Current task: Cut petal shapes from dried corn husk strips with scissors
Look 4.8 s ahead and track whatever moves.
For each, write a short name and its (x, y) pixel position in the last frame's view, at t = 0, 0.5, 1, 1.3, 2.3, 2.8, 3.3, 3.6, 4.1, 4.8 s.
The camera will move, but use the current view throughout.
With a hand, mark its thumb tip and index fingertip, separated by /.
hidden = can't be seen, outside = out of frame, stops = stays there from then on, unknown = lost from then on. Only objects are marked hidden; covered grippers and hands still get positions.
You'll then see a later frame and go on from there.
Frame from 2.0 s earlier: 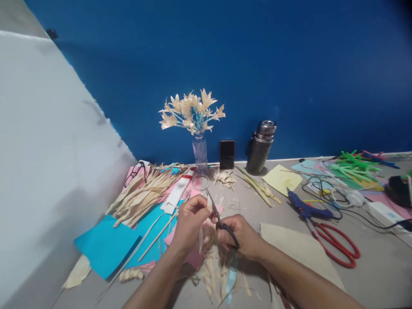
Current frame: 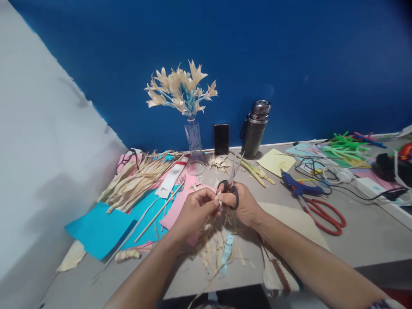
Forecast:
black-handled scissors: (230, 181) (227, 185) (228, 184) (229, 177) (234, 175) (233, 179) (233, 181) (232, 181) (214, 197) (212, 204)
small corn husk petal piece: (218, 199) (218, 208) (218, 207) (218, 197) (220, 195) (218, 195) (215, 194) (214, 191) (199, 184) (198, 188)
left hand: (222, 202)/(216, 204) (220, 213)/(215, 214) (220, 214)/(215, 213) (218, 203)/(212, 206) (216, 204)/(216, 201) (219, 196)/(215, 197) (216, 195)/(213, 195) (216, 192)/(213, 196) (203, 185)/(200, 191) (202, 191)/(198, 195)
right hand: (219, 196)/(221, 191) (218, 207)/(219, 201) (218, 206)/(219, 201) (222, 189)/(220, 194) (223, 189)/(224, 186) (219, 191)/(221, 189) (215, 194)/(221, 190) (212, 194)/(221, 190) (214, 202)/(216, 216) (208, 217)/(223, 227)

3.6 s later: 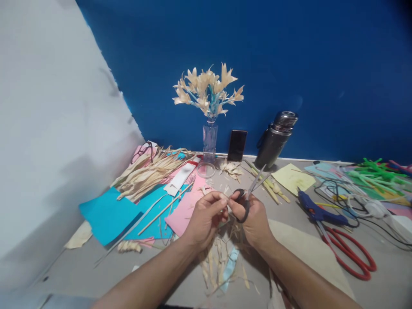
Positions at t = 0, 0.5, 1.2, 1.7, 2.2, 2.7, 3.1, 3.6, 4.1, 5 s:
black-handled scissors: (247, 192) (226, 206) (222, 212) (224, 211) (223, 212) (240, 194) (247, 193) (225, 213) (226, 217) (228, 212)
small corn husk petal piece: (227, 199) (212, 189) (210, 193) (213, 192) (212, 193) (221, 203) (227, 205) (210, 198) (211, 200) (211, 201)
left hand: (229, 202)/(225, 204) (216, 191)/(211, 197) (213, 196)/(209, 200) (215, 196)/(211, 200) (214, 197)/(210, 201) (220, 209)/(217, 206) (227, 210)/(222, 211) (210, 197)/(205, 198) stops
right hand: (224, 202)/(232, 200) (226, 212)/(224, 227) (217, 226)/(231, 240) (223, 220)/(227, 234) (218, 222)/(232, 238) (223, 212)/(228, 207) (228, 208)/(233, 204) (222, 228)/(225, 235) (222, 233)/(231, 241) (221, 225)/(233, 230)

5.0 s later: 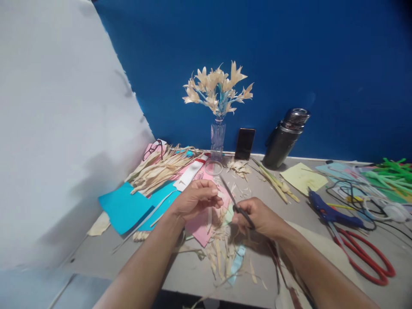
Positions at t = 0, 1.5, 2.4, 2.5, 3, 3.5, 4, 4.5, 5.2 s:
black-handled scissors: (236, 207) (256, 190) (252, 187) (242, 193) (229, 204) stops
small corn husk petal piece: (220, 196) (239, 207) (236, 195) (229, 189) (220, 184) stops
left hand: (220, 192)/(215, 194) (239, 207)/(232, 210) (236, 199)/(229, 201) (232, 192)/(225, 195) (224, 188)/(219, 191) stops
right hand: (229, 219)/(240, 225) (241, 206)/(242, 201) (242, 195)/(239, 204) (239, 196)/(234, 208) (227, 211)/(226, 227) (225, 212)/(230, 229) (223, 215)/(232, 230) stops

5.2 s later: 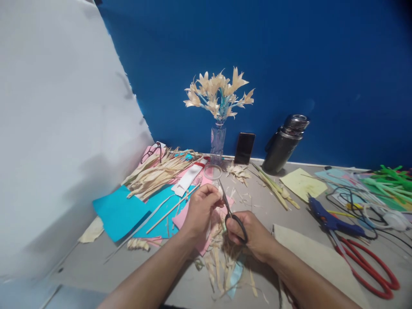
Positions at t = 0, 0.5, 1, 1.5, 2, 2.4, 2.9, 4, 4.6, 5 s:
black-handled scissors: (230, 214) (248, 198) (260, 197) (265, 198) (265, 199) (261, 200) (262, 194) (262, 195) (244, 200) (250, 189)
small corn husk petal piece: (221, 191) (230, 201) (239, 209) (239, 208) (235, 206) (238, 210) (237, 207) hidden hidden hidden
left hand: (222, 196)/(218, 198) (227, 204)/(224, 202) (241, 209)/(235, 212) (239, 210)/(238, 211) (241, 210)/(237, 210) (236, 209)/(234, 210) (235, 204)/(231, 207) (236, 199)/(238, 193) (246, 193)/(250, 194) (210, 234)/(205, 232)
right hand: (225, 221)/(235, 239) (232, 209)/(235, 209) (239, 207)/(242, 204) (241, 206)/(245, 206) (241, 204)/(243, 203) (239, 208)/(242, 206) (240, 204)/(243, 204) (246, 203)/(251, 207) (243, 208)/(239, 206) (251, 196)/(252, 188)

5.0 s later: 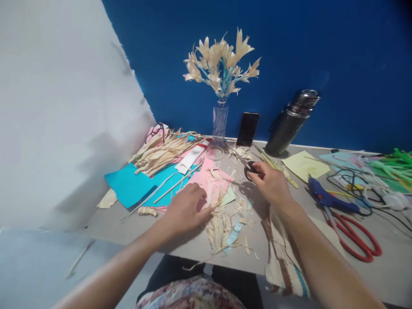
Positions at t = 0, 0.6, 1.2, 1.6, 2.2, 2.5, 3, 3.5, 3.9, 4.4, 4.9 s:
black-handled scissors: (247, 165) (246, 165) (244, 169) (244, 168) (233, 187) stops
pale corn husk strip: hidden (228, 185) (232, 187) (227, 178) (228, 173) (229, 184) (230, 180) (229, 193) (232, 191) (232, 193) (228, 190)
left hand: (209, 205)/(204, 203) (218, 187)/(214, 188) (234, 192)/(226, 193) (217, 183)/(212, 188) (219, 175)/(214, 181) (227, 186)/(221, 189) (221, 183)/(217, 186) (229, 198)/(226, 195) (225, 193)/(220, 195) stops
right hand: (249, 174)/(250, 167) (247, 181)/(239, 175) (236, 189)/(239, 181) (244, 181)/(244, 179) (245, 196)/(240, 191) (233, 187)/(234, 180) (260, 169)/(257, 169) (229, 194)/(234, 195) (246, 182)/(250, 190) (241, 191)/(247, 190) (232, 189)/(233, 185)

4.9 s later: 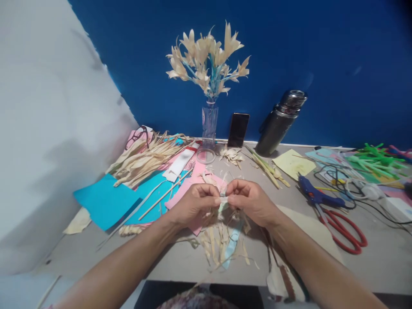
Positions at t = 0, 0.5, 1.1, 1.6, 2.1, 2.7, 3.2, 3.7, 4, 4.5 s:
black-handled scissors: (231, 198) (231, 198) (231, 198) (227, 194) (229, 195) (214, 198) (219, 196) (218, 199) (218, 200) (228, 188)
pale corn husk strip: (224, 200) (223, 199) (214, 175) (202, 174) (208, 170) (204, 168) (202, 180) (208, 174) (206, 178) (211, 183)
left hand: (223, 202)/(217, 204) (220, 199)/(214, 201) (215, 184)/(208, 176) (211, 183)/(205, 186) (207, 179)/(202, 180) (199, 179)/(195, 181) (189, 169)/(199, 179) (205, 179)/(202, 184) (205, 179)/(201, 184) (212, 184)/(209, 183)
right hand: (229, 199)/(229, 193) (231, 193)/(231, 202) (227, 186)/(224, 187) (231, 192)/(228, 195) (240, 199)/(239, 198) (226, 211)/(228, 208) (227, 207)/(231, 206) (226, 208)/(228, 209) (224, 210)/(230, 211) (229, 202)/(228, 198)

